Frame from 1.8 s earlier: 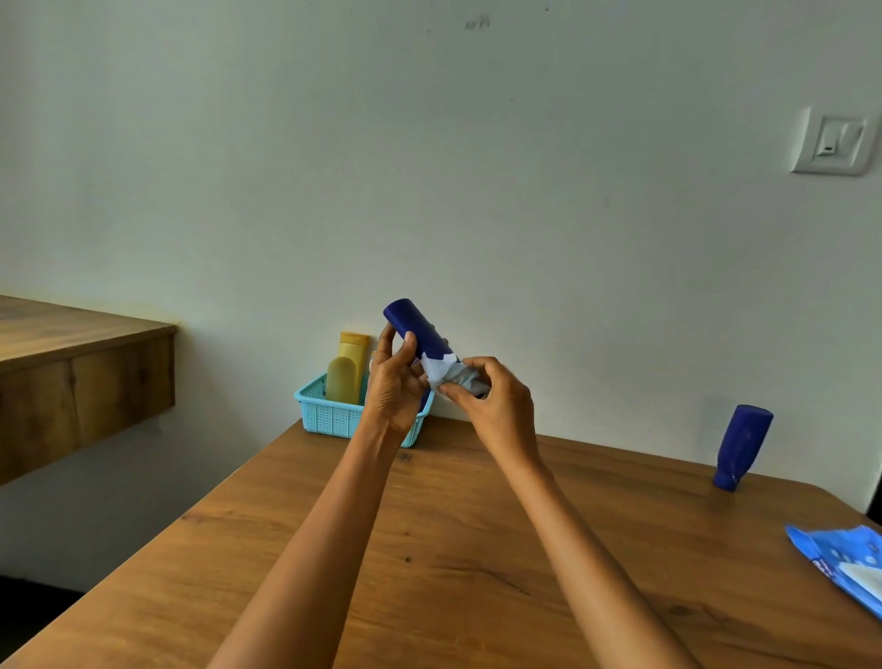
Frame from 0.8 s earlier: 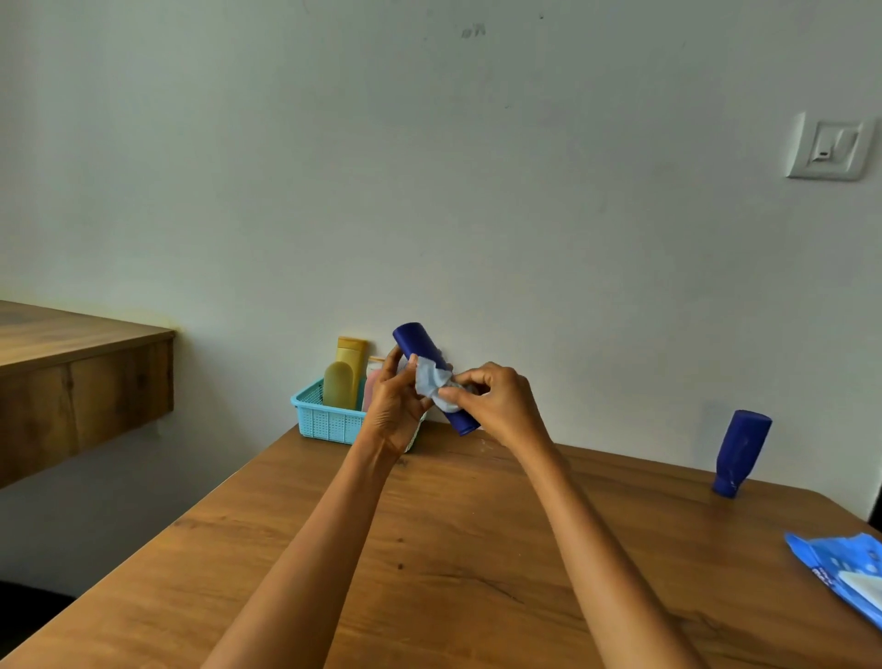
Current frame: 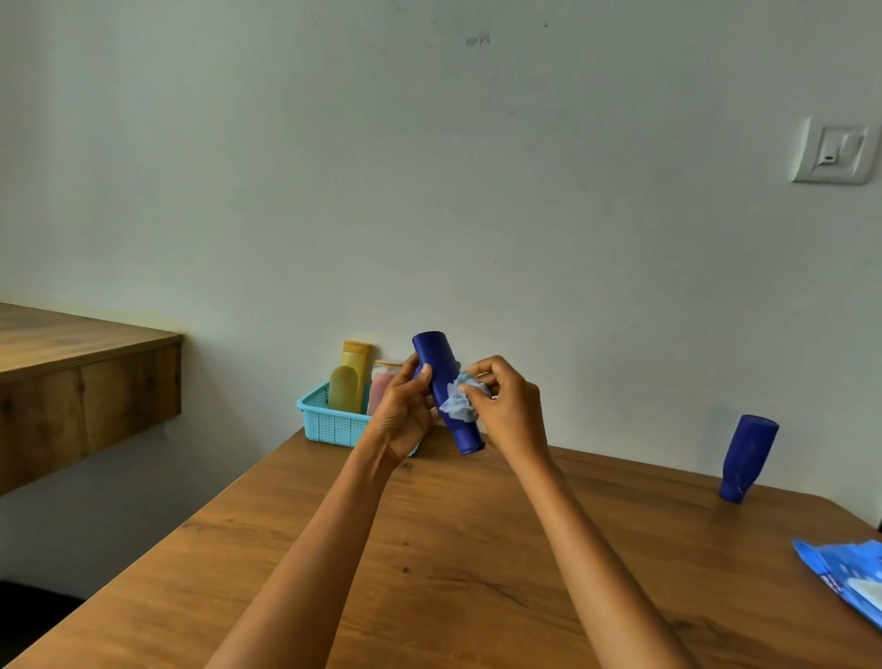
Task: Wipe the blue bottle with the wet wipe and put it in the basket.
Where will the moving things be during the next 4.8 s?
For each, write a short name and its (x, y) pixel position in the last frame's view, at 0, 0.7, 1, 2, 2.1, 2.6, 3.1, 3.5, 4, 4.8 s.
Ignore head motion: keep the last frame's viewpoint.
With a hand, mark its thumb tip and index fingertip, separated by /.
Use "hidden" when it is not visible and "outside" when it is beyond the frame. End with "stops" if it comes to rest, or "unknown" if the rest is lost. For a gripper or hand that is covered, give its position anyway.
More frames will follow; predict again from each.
dark blue plastic bottle: (448, 390) (487, 407) (452, 396) (486, 410) (471, 399) (446, 395) (421, 377) (420, 384) (436, 388) (459, 380)
crumpled pale blue wet wipe: (463, 396) (501, 343) (471, 401) (485, 339) (469, 352) (475, 353) (428, 375) (450, 375) (454, 389) (491, 394)
left hand: (435, 368)/(442, 350) (485, 380)/(494, 357) (448, 371)/(457, 357) (485, 378)/(495, 364) (462, 370)/(470, 355) (441, 369)/(447, 350) (406, 355)/(414, 345) (408, 360)/(413, 350) (438, 363)/(429, 360) (438, 362)/(445, 364)
right hand: (463, 383)/(466, 377) (506, 347)/(513, 322) (463, 392)/(462, 393) (494, 363)/(481, 331) (482, 373)/(461, 346) (481, 363)/(478, 332) (442, 398)/(422, 374) (459, 386)/(444, 368) (442, 396)/(446, 369) (481, 386)/(477, 378)

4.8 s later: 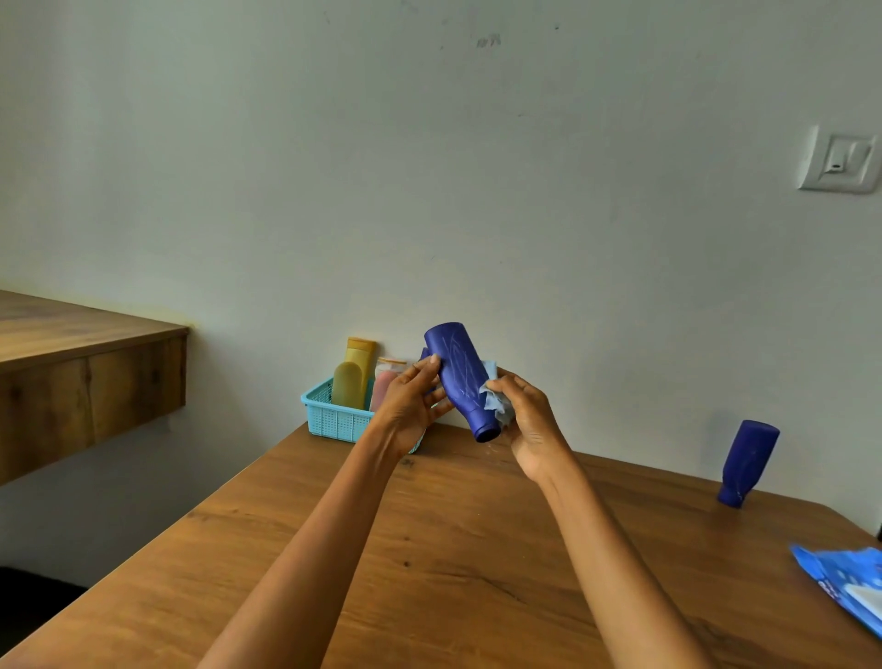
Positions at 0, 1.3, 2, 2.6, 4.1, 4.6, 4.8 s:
dark blue plastic bottle: (463, 378) (437, 367) (445, 372) (466, 389) (500, 415) stops
crumpled pale blue wet wipe: (495, 393) (450, 386) (470, 401) (489, 390) (504, 356) (501, 366) (514, 361)
left hand: (443, 360)/(450, 362) (428, 345)/(432, 350) (434, 352)/(439, 352) (457, 363)/(466, 361) (506, 386)/(507, 379) (507, 392)/(502, 376) (501, 395)/(499, 376)
right hand: (485, 384)/(481, 376) (457, 399)/(452, 361) (471, 404)/(473, 370) (492, 377)/(501, 370) (503, 357)/(506, 355) (491, 368)/(500, 366) (504, 360)/(514, 358)

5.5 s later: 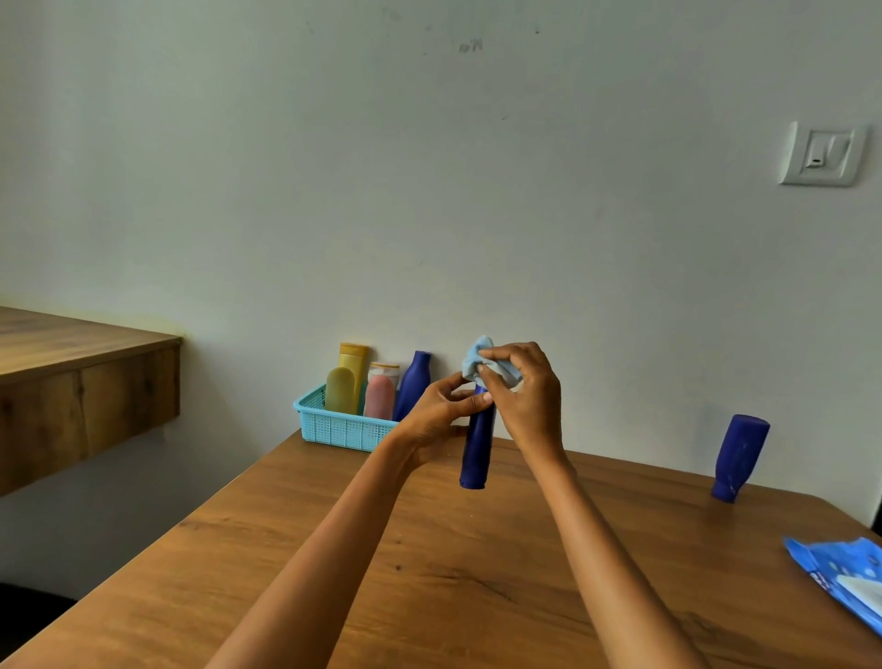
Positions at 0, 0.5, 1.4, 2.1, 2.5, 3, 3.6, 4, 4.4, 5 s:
dark blue plastic bottle: (481, 422) (484, 414) (456, 392) (451, 391) (433, 390) (439, 389) (438, 386) (440, 381) (456, 390) (458, 391)
crumpled pale blue wet wipe: (487, 361) (503, 369) (479, 392) (457, 387) (459, 406) (481, 395) (451, 390) (451, 370) (474, 379) (455, 378)
left hand: (494, 399)/(493, 379) (488, 387)/(498, 382) (443, 362)/(442, 352) (450, 368)/(444, 360) (424, 362)/(404, 356) (427, 361)/(416, 353) (431, 360)/(419, 347) (430, 358)/(422, 345) (441, 363)/(439, 345) (444, 363)/(442, 344)
right hand: (482, 368)/(487, 353) (503, 360)/(498, 364) (477, 386)/(484, 414) (448, 386)/(455, 372) (446, 412)/(463, 406) (479, 382)/(483, 411) (456, 395)/(448, 378) (465, 379)/(453, 369) (475, 380)/(474, 360) (459, 380)/(458, 371)

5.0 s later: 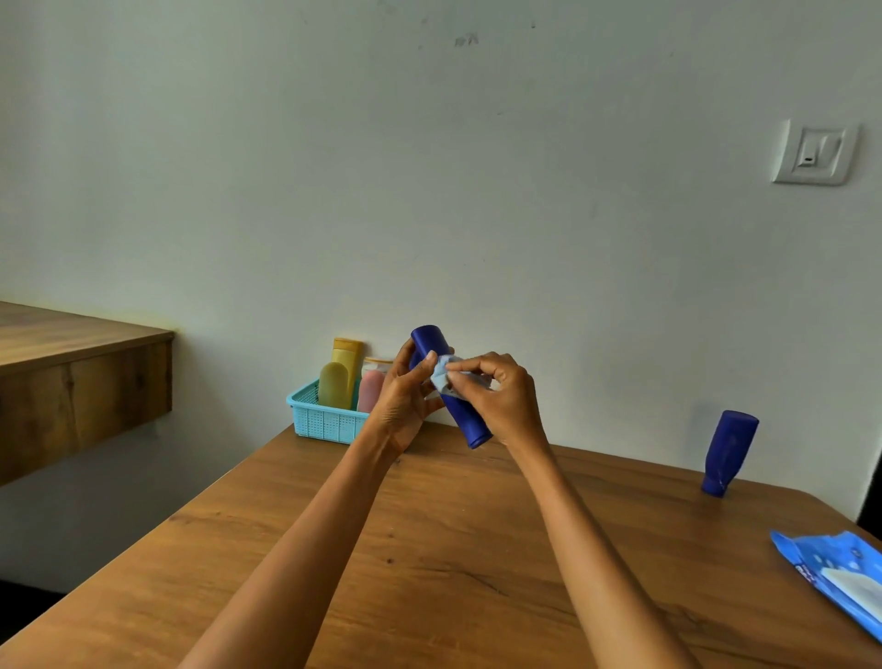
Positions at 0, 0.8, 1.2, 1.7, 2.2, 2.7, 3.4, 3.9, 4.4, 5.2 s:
dark blue plastic bottle: (451, 386) (459, 393) (447, 389) (447, 394) (448, 401) (462, 409) (459, 417) (466, 415) (470, 412) (432, 375)
crumpled pale blue wet wipe: (448, 372) (479, 386) (474, 404) (471, 403) (470, 398) (469, 357) (458, 376) (462, 364) (478, 358) (469, 391)
left hand: (437, 358)/(435, 339) (449, 366)/(445, 342) (439, 363)/(431, 340) (439, 367)/(435, 346) (447, 372)/(445, 351) (460, 378)/(465, 356) (463, 386)/(467, 364) (468, 384)/(474, 362) (472, 381)/(474, 356) (418, 354)/(402, 336)
right hand: (451, 375)/(451, 366) (480, 369)/(478, 375) (467, 381)/(468, 392) (461, 384)/(462, 393) (460, 377)/(462, 384) (463, 360)/(465, 348) (452, 372)/(452, 371) (462, 367)/(452, 359) (485, 358)/(481, 341) (468, 387)/(464, 392)

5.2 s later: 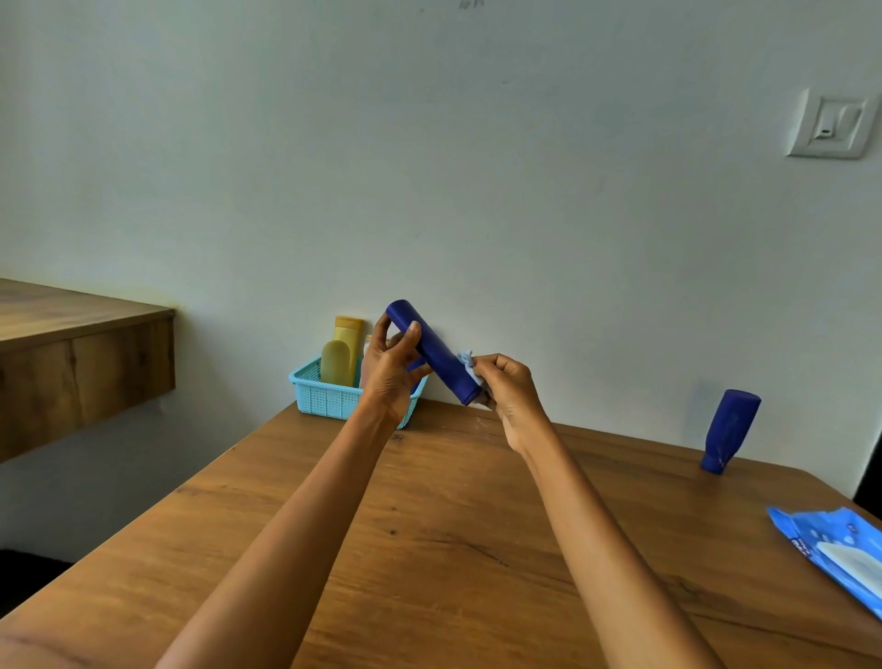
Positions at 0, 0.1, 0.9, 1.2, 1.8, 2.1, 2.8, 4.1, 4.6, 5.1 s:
dark blue plastic bottle: (434, 352) (437, 355) (419, 357) (440, 349) (465, 383) (466, 392) (451, 365) (464, 382) (425, 367) (426, 366)
crumpled pale blue wet wipe: (471, 368) (470, 370) (460, 366) (477, 362) (466, 356) (460, 357) (493, 368) (472, 358) (477, 376) (468, 383)
left hand: (420, 330)/(404, 313) (424, 333)/(403, 313) (414, 333)/(383, 339) (405, 321)/(405, 336) (450, 348)/(446, 343) (449, 341)/(449, 352) (409, 330)/(414, 340) (439, 354)/(438, 353) (391, 354)/(386, 354) (397, 351)/(387, 348)
right hand: (470, 364)/(466, 368) (472, 367)/(468, 370) (454, 393)/(454, 367) (460, 384)/(471, 357) (476, 362)/(463, 340) (467, 364)/(455, 338) (498, 361)/(488, 363) (478, 362)/(471, 348) (461, 387)/(463, 367) (465, 386)/(463, 376)

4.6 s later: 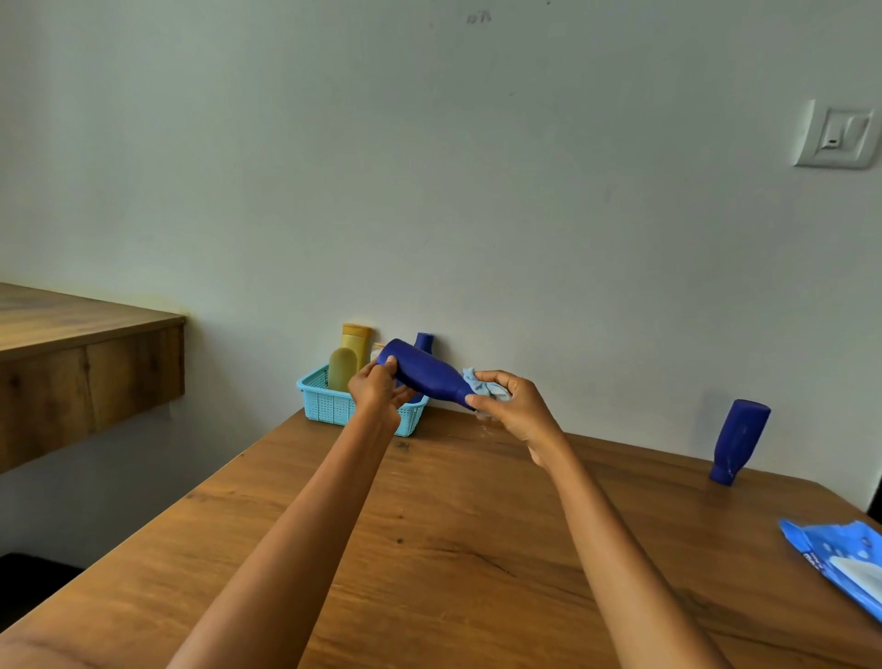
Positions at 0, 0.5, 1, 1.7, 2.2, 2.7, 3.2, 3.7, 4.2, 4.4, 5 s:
dark blue plastic bottle: (431, 375) (433, 374) (441, 360) (435, 364) (450, 351) (449, 362) (449, 384) (469, 427) (445, 396) stops
crumpled pale blue wet wipe: (484, 385) (474, 392) (495, 385) (482, 380) (491, 405) (487, 417) (476, 401) (495, 364) (486, 448) (475, 464) (471, 482)
left hand: (398, 362)/(393, 362) (404, 359)/(394, 356) (412, 345)/(402, 336) (402, 353)/(397, 352) (402, 330)/(423, 340) (438, 344)/(441, 337) (456, 360)/(445, 363) (487, 399)/(471, 399) (454, 365)/(442, 376) (455, 372)/(438, 379) (461, 376)/(444, 379)
right hand: (468, 395)/(470, 376) (471, 394)/(469, 384) (472, 397)/(478, 371) (466, 396)/(476, 374) (487, 378)/(480, 386) (483, 390)/(475, 400) (477, 381)/(460, 392) (500, 362)/(496, 342) (478, 438)/(479, 436) (462, 458)/(470, 451) (478, 487)/(464, 456)

